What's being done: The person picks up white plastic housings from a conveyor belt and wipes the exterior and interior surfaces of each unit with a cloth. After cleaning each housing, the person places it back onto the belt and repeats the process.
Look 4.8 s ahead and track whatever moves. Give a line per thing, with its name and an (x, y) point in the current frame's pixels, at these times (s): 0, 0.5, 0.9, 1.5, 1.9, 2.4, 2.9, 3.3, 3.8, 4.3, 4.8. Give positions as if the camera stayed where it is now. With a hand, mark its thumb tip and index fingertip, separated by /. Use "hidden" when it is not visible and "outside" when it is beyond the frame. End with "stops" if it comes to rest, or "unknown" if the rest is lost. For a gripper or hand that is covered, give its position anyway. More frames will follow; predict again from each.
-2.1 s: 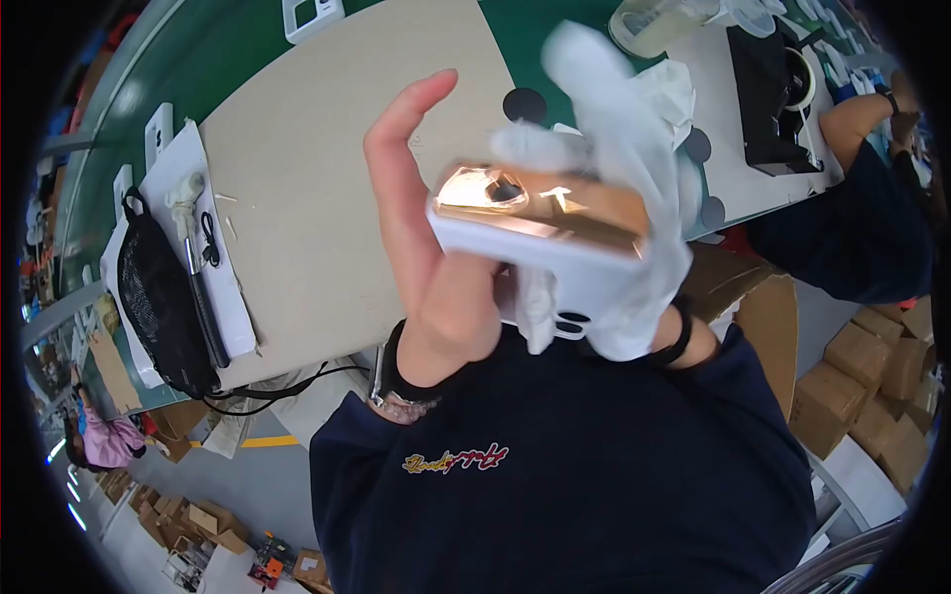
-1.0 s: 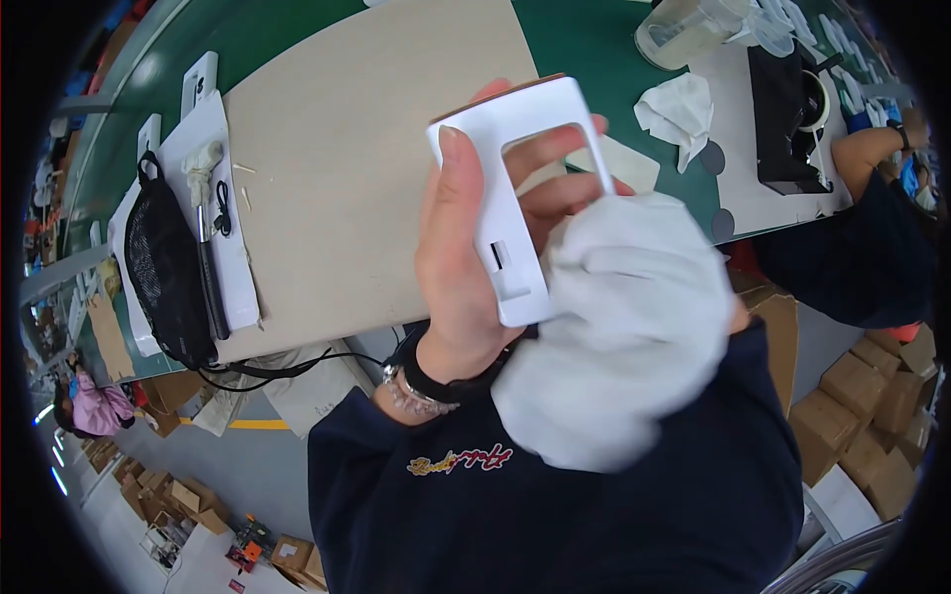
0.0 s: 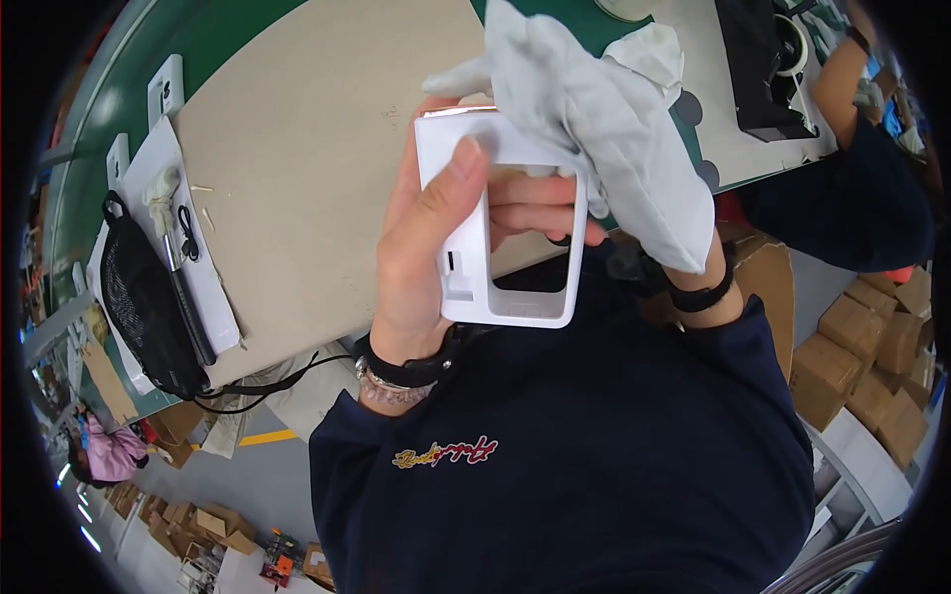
white plastic housing with gold trim: (501, 215) (442, 201) (426, 170) outside outside outside stops
white plastic housing with gold trim: outside outside outside outside outside outside (557, 8) (490, 295) (487, 200) (449, 123) (492, 138)
white wiping cloth: (572, 126) (505, 193) (719, 191) (564, 154) (731, 147) (749, 159) (844, 172) (534, 256) (609, 255) (536, 233) (619, 199)
left hand: (461, 154)/(534, 121) (322, 158)/(441, 80) (335, 140)/(438, 68) outside outside outside outside (506, 303)/(513, 278) (435, 189)/(466, 174) (410, 133)/(401, 125) (466, 152)/(478, 135)
right hand: (530, 85)/(504, 108) (445, 193)/(422, 148) (621, 173)/(588, 112) (573, 118)/(562, 59) (737, 121)/(697, 110) (760, 135)/(712, 117) (813, 152)/(800, 96) (509, 301)/(465, 269) (529, 279)/(527, 174) (561, 176)/(518, 66) (548, 169)/(607, 48)

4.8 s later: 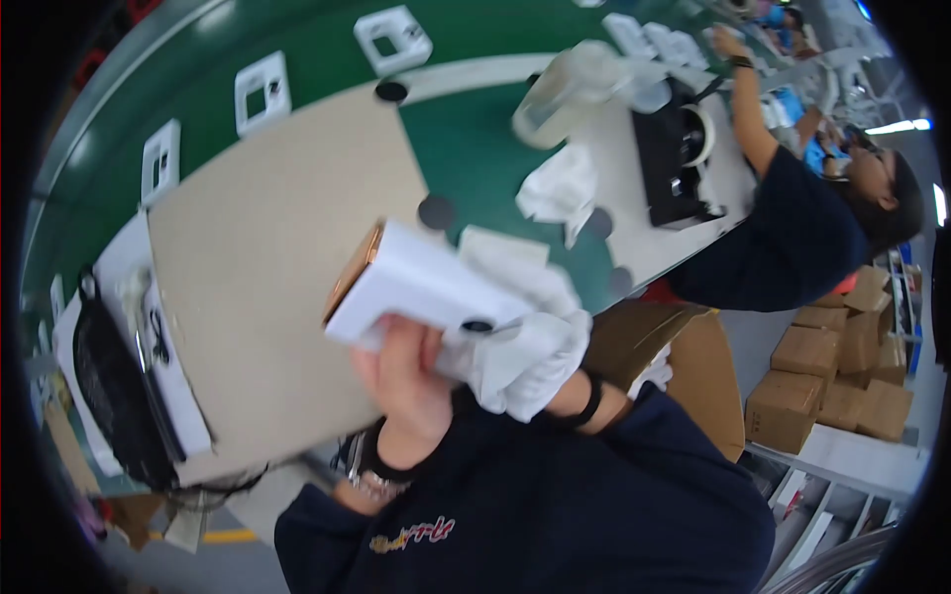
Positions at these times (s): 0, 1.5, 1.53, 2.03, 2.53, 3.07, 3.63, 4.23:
white plastic housing with gold trim: (423, 297) (387, 300) (388, 300) (389, 262) (397, 316) (470, 354) (292, 218) (206, 108)
white plastic housing with gold trim: (161, 160) (161, 160) (161, 160) (161, 160) (161, 160) (161, 160) (161, 160) (284, 82)
white wiping cloth: (520, 349) (465, 407) (468, 407) (524, 338) (567, 367) (505, 218) (367, 308) (580, 246)
left hand: (404, 311)/(412, 297) (344, 301)/(372, 263) (343, 298)/(374, 260) (267, 303)/(354, 192) (459, 380)/(435, 299) (499, 375)/(474, 340) (254, 192)/(267, 191) (249, 78)/(233, 86)
right hand: (466, 328)/(509, 227) (412, 387)/(457, 232) (418, 385)/(466, 234) (532, 260)/(509, 229) (445, 351)/(418, 285) (460, 214)/(428, 160) (365, 237)/(344, 220) (607, 194)/(530, 211)

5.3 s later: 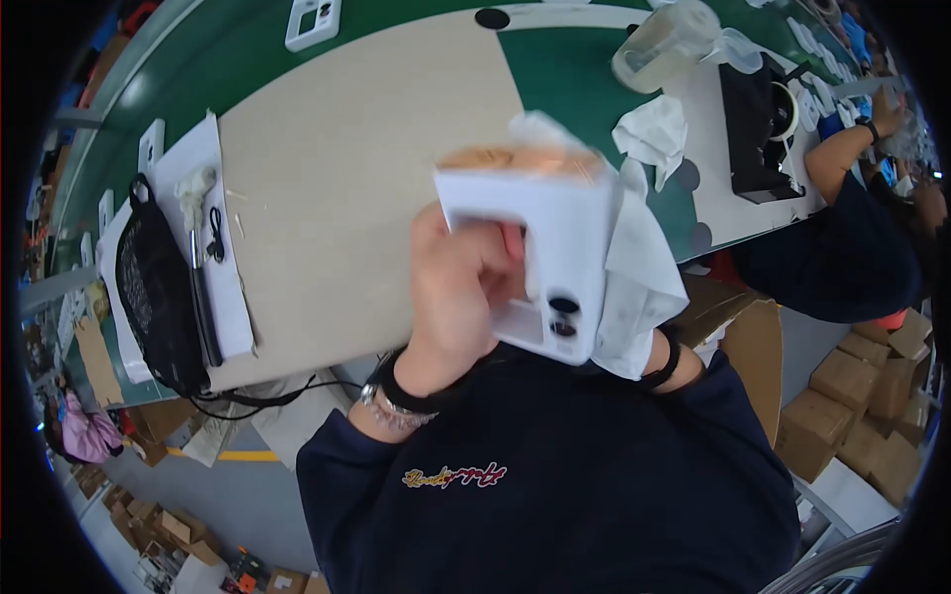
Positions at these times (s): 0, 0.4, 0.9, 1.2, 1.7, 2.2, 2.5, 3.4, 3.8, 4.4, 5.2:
white plastic housing with gold trim: (528, 255) (497, 197) (469, 191) (489, 198) (469, 185) (540, 259) (552, 287) (545, 252) (522, 229) (523, 243) (377, 213)
white wiping cloth: (632, 267) (606, 235) (552, 291) (575, 292) (559, 261) (612, 208) (587, 207) (616, 297) (585, 320) (570, 247) (661, 78)
left hand: (498, 245)/(505, 246) (490, 205)/(487, 202) (403, 216)/(438, 195) (402, 192)/(457, 205) (429, 236)/(435, 168) (556, 251)/(520, 203) (537, 274)/(521, 216) (502, 273)/(529, 194) (483, 266)/(482, 166) (478, 250)/(496, 174) (384, 251)/(385, 179)
right hand: (538, 264)/(519, 206) (556, 199)/(570, 143) (556, 242)/(535, 174) (578, 244)/(543, 223) (550, 230)/(540, 190) (552, 168)/(540, 151) (501, 176)/(524, 154) (648, 177)/(524, 185) (659, 204)/(565, 196) (579, 169)/(527, 124) (643, 65)/(633, 39)

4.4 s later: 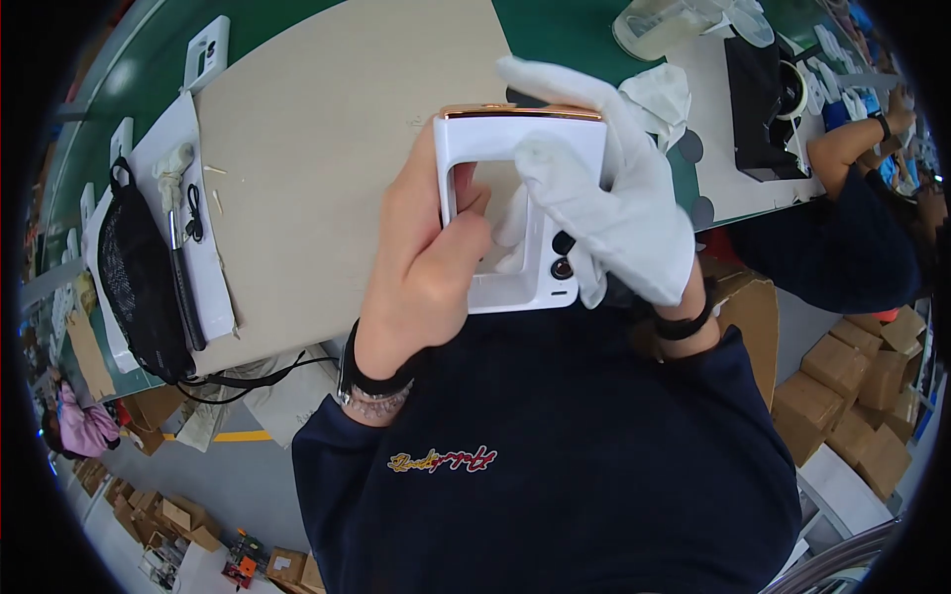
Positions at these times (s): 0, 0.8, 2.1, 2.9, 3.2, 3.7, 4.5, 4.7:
white plastic housing with gold trim: (517, 208) (383, 188) (474, 172) (495, 245) (529, 262) (504, 297) (513, 299) (544, 318)
white wiping cloth: (572, 215) (674, 37) outside (704, 54) (668, 108) (535, 221) (553, 203) (560, 202)
left hand: (465, 217)/(487, 133) (359, 220)/(361, 141) (364, 100)/(498, 96) (394, 127)/(517, 96) (439, 165)/(562, 141) (419, 191)/(513, 143) (412, 199)/(513, 170) (488, 210)/(574, 225)
right hand: (586, 123)/(522, 75) (655, 23)/outside outside (749, 40)/outside (770, 194)/(654, 96) (596, 324)/(556, 251) (582, 259)/(537, 155) (568, 270)/(521, 209)

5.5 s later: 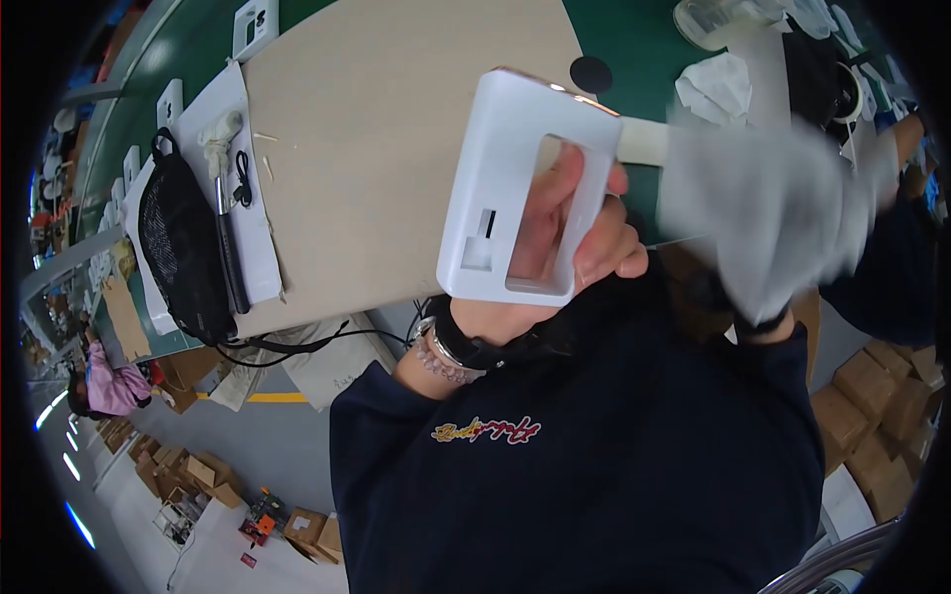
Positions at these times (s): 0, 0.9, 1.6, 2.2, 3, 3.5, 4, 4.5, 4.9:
white plastic housing with gold trim: (528, 187) (557, 214) outside outside outside hidden hidden hidden hidden
white plastic housing with gold trim: outside outside outside outside (572, 181) (553, 237) (532, 152) (544, 167) (530, 133)
white wiping cloth: (758, 208) (555, 79) (841, 165) (786, 213) (829, 224) (771, 236) (671, 291) (596, 358) (765, 180)
left hand: (571, 146)/(619, 184) (527, 163)/(576, 131) outside outside (493, 155)/(368, 53) (531, 212)/(545, 101) (492, 148)/(480, 115) (538, 168)/(508, 190) (480, 135)/(493, 142)
right hand: (709, 257)/(681, 218) (695, 132)/(703, 78) (822, 117)/(816, 96) (823, 168)/(780, 178) (630, 255)/(624, 153) (690, 241)/(673, 162) (644, 335)/(619, 288) (495, 375)/(473, 360) (612, 371)/(592, 329)

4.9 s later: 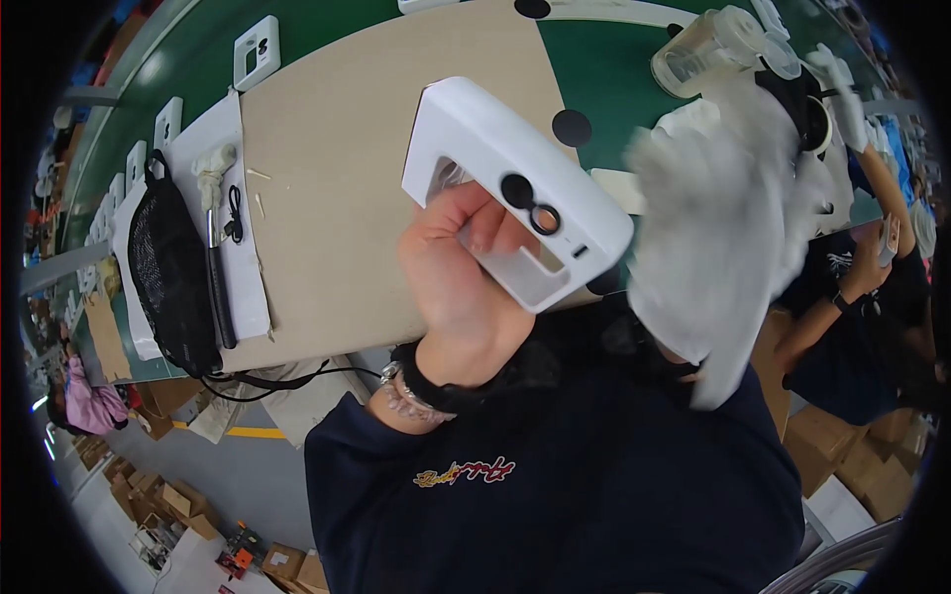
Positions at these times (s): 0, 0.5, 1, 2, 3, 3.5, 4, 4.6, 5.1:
white plastic housing with gold trim: (513, 193) (539, 232) (585, 293) (543, 253) (572, 231) (500, 227) (551, 186) (333, 27) outside
white plastic housing with gold trim: (256, 52) (256, 52) (256, 52) (256, 52) (256, 52) (256, 52) (256, 52) (256, 52) outside
white wiping cloth: (721, 238) (651, 302) (589, 177) (621, 316) (615, 197) (565, 325) (685, 298) (802, 256) (886, 321)
left hand: (468, 197)/(480, 203) (457, 177)/(540, 123) (494, 228)/(596, 164) (417, 178)/(551, 109) (510, 212)/(512, 137) (458, 169)/(523, 141) (502, 158)/(508, 119) outside outside
right hand: (589, 408)/(570, 374) (605, 324)/(597, 266) (554, 197)/(520, 139) (582, 354)/(548, 343) (610, 145)/(604, 66) (524, 339)/(479, 294) (643, 284)/(648, 249) (778, 288)/(763, 285) (860, 333)/(876, 235)

